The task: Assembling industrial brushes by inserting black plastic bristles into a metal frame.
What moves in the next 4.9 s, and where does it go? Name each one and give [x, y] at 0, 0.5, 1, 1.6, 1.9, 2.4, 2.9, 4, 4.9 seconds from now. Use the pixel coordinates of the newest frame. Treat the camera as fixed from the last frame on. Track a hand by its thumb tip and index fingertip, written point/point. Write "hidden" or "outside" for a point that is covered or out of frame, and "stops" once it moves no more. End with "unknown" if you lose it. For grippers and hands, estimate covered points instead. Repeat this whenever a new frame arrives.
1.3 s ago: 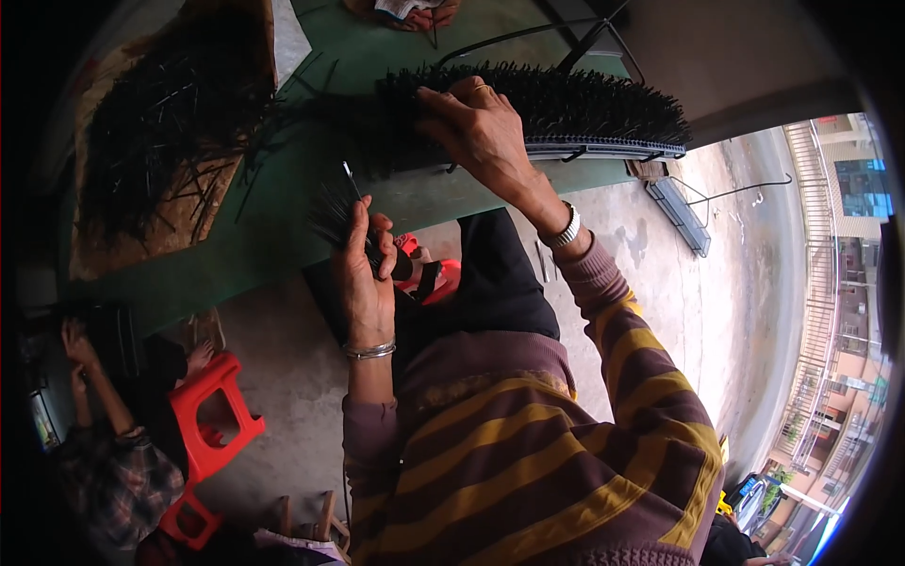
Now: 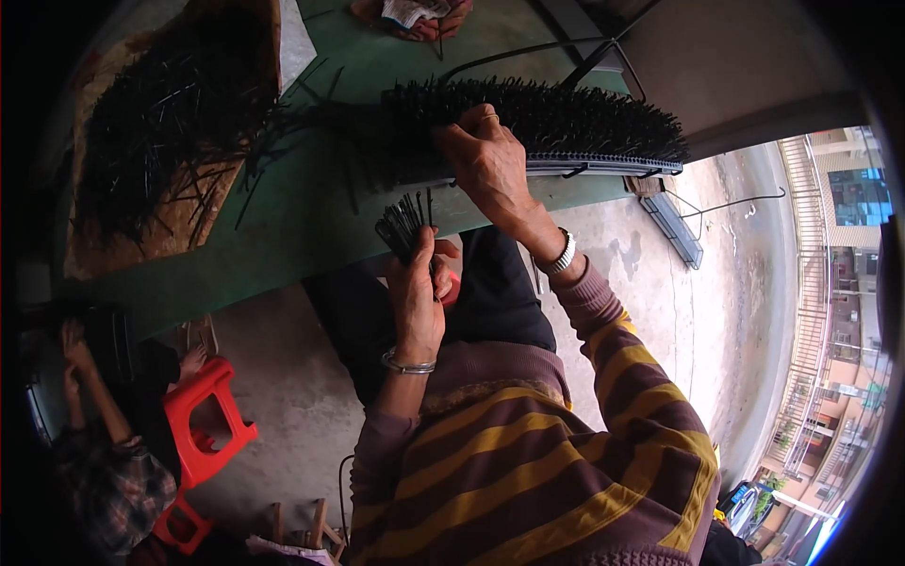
left hand: [426, 229]/[439, 233] [412, 229]/[418, 232] [418, 231]/[426, 238] [422, 227]/[434, 229] [418, 225]/[426, 222] [423, 226]/[436, 223] stops
right hand: [452, 140]/[447, 129] [458, 140]/[456, 135] [441, 137]/[433, 127] [435, 167]/[428, 154] [464, 142]/[461, 139] [434, 134]/[430, 126] [438, 183]/[426, 172] [440, 172]/[433, 149] [461, 123]/[457, 118]

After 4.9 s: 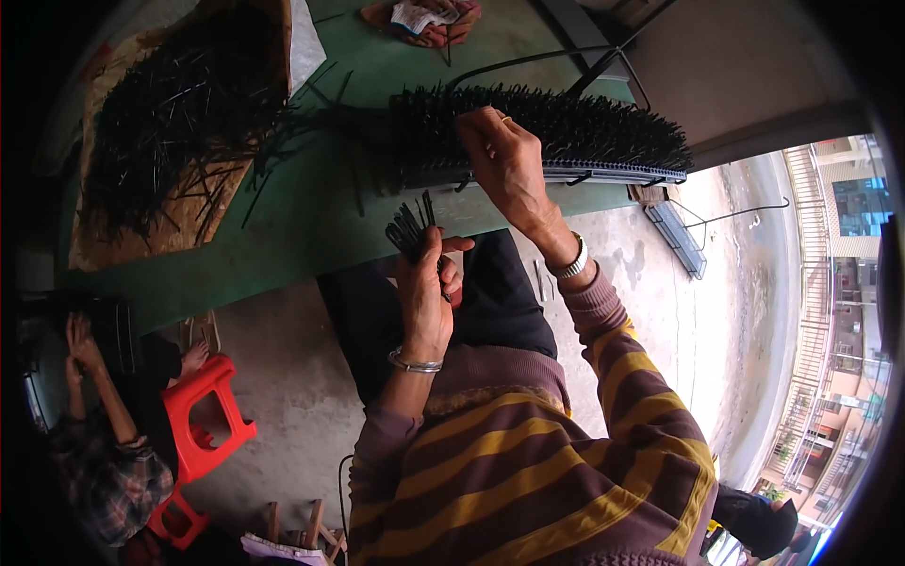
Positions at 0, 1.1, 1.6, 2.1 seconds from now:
right hand: [467, 129]/[463, 124] [460, 196]/[457, 194] [484, 134]/[489, 131] [481, 134]/[487, 132]

